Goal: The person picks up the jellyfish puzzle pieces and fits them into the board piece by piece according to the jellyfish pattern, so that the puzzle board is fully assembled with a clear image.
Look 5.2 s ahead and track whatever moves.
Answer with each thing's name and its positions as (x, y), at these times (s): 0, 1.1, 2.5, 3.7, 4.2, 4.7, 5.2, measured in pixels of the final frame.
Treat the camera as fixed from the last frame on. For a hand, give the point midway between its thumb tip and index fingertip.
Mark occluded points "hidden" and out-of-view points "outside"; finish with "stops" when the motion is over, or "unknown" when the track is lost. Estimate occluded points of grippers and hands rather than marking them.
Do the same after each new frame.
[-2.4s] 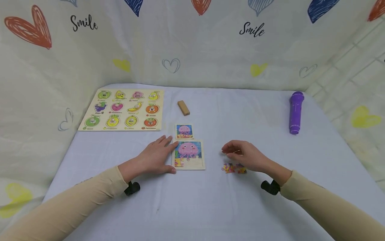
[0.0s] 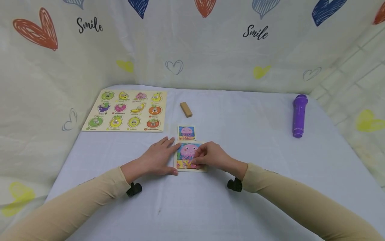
blue and yellow jigsaw piece: hidden hidden hidden (244, 170) (239, 164) (205, 160) (199, 163)
right hand: (198, 162) (196, 162) (201, 164) (248, 171) (242, 167) (212, 160) (206, 162)

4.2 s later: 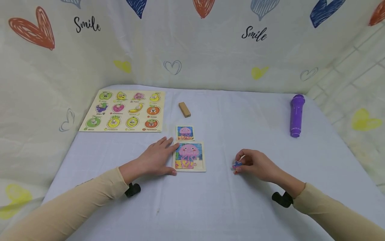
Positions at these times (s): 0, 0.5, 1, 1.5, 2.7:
blue and yellow jigsaw piece: (237, 165) (203, 161) (197, 163) stops
right hand: (241, 167) (210, 160) (204, 163) stops

